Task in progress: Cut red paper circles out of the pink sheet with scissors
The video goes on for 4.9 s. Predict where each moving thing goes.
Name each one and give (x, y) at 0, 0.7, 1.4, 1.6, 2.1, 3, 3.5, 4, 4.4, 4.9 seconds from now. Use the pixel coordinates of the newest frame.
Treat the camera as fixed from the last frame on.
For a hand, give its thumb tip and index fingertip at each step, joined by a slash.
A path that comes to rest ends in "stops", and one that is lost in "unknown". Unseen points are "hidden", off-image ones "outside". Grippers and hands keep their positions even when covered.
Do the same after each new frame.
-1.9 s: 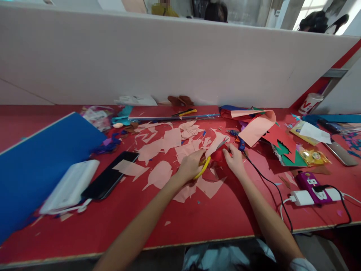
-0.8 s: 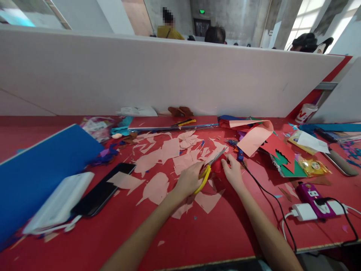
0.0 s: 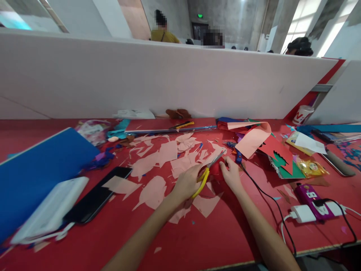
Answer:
narrow pink paper strip: (214, 156) (214, 155) (215, 155) (216, 155) (216, 154) (216, 154) (216, 152) (216, 152) (216, 152) (219, 149)
left hand: (205, 174)/(206, 170) (204, 175)/(205, 172) (205, 174)/(205, 172) (204, 173)/(206, 167) (205, 173)/(206, 166) (204, 175)/(207, 166) (205, 175)/(208, 167) (205, 174)/(207, 167) (205, 174)/(207, 169) (202, 170)/(199, 165)

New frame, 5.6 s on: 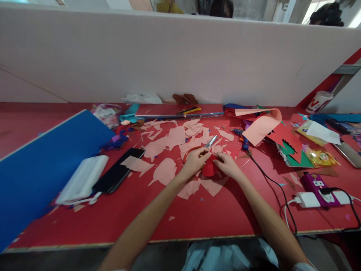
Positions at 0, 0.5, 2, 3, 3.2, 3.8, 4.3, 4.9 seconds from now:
scissors with yellow and red handles: (205, 149) (206, 149) (206, 148) (204, 154) (204, 153) (204, 152) (198, 146) (197, 149)
small red and pink paper cutout: (210, 166) (210, 166) (212, 162) (215, 161) (214, 160) (222, 154) (230, 154) (230, 154)
left hand: (211, 154)/(211, 155) (212, 154)/(212, 156) (210, 150)/(208, 154) (209, 150)/(207, 152) (207, 150)/(206, 151) (204, 156)/(198, 152) (197, 151)/(190, 149) (197, 151)/(197, 145)
right hand: (215, 161)/(215, 162) (214, 161)/(216, 164) (216, 155)/(216, 158) (219, 153)/(219, 157) (219, 153)/(219, 157) (223, 146)/(219, 144) (233, 138)/(230, 135) (236, 140)/(231, 138)

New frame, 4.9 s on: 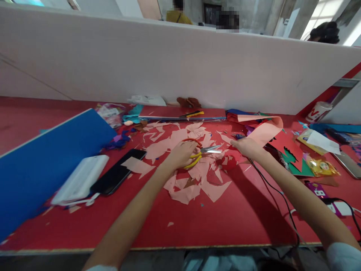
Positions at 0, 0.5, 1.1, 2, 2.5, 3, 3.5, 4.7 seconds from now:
scissors with yellow and red handles: (199, 153) (202, 152) (205, 151) stops
left hand: (199, 154)/(199, 149) (204, 153)/(205, 145) (207, 154)/(207, 147) (205, 155)/(205, 149) (204, 155)/(204, 150) (203, 154)/(204, 150) (204, 153)/(205, 147) (208, 156)/(207, 149)
right hand: (238, 146)/(233, 143) (235, 148)/(227, 145) (237, 147)/(231, 147) (238, 147)/(226, 139) (238, 148)/(227, 139) (238, 147)/(227, 140) (237, 148)/(229, 146) (236, 148)/(231, 147)

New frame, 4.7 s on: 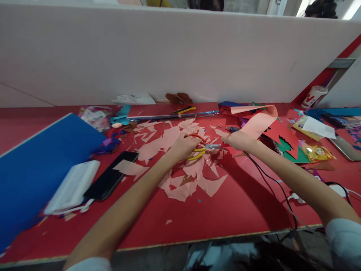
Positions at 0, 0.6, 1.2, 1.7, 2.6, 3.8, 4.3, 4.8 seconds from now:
scissors with yellow and red handles: (201, 148) (201, 149) (198, 150) (192, 151) stops
small red and pink paper cutout: (227, 154) (227, 154) (227, 154) (218, 150) (202, 152) (211, 162) (204, 159) (197, 155)
left hand: (203, 152)/(201, 145) (200, 151)/(197, 147) (198, 149)/(195, 149) (213, 146)/(211, 153) (200, 148)/(197, 152) (206, 154)/(203, 162) (200, 152)/(199, 154) (191, 148)/(189, 150)
right hand: (231, 141)/(226, 141) (231, 139)/(223, 137) (226, 134)/(227, 138) (214, 141)/(215, 145) (202, 147)/(207, 148) (217, 146)/(217, 149) (204, 156)/(207, 159) (205, 155)/(206, 158)

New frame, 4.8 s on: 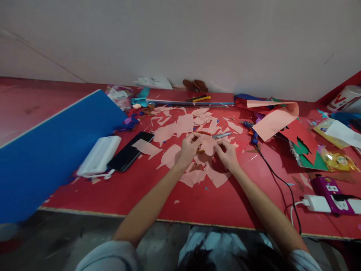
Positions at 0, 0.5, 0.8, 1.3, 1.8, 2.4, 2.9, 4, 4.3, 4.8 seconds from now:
small red and pink paper cutout: (208, 145) (208, 144) (208, 144) (210, 152) stops
left hand: (204, 137)/(202, 139) (200, 137)/(199, 139) (201, 143)/(201, 142) (208, 146)/(209, 145) (169, 134)/(169, 140) (170, 147)/(165, 154) (171, 148)/(165, 156) (171, 149)/(166, 153) stops

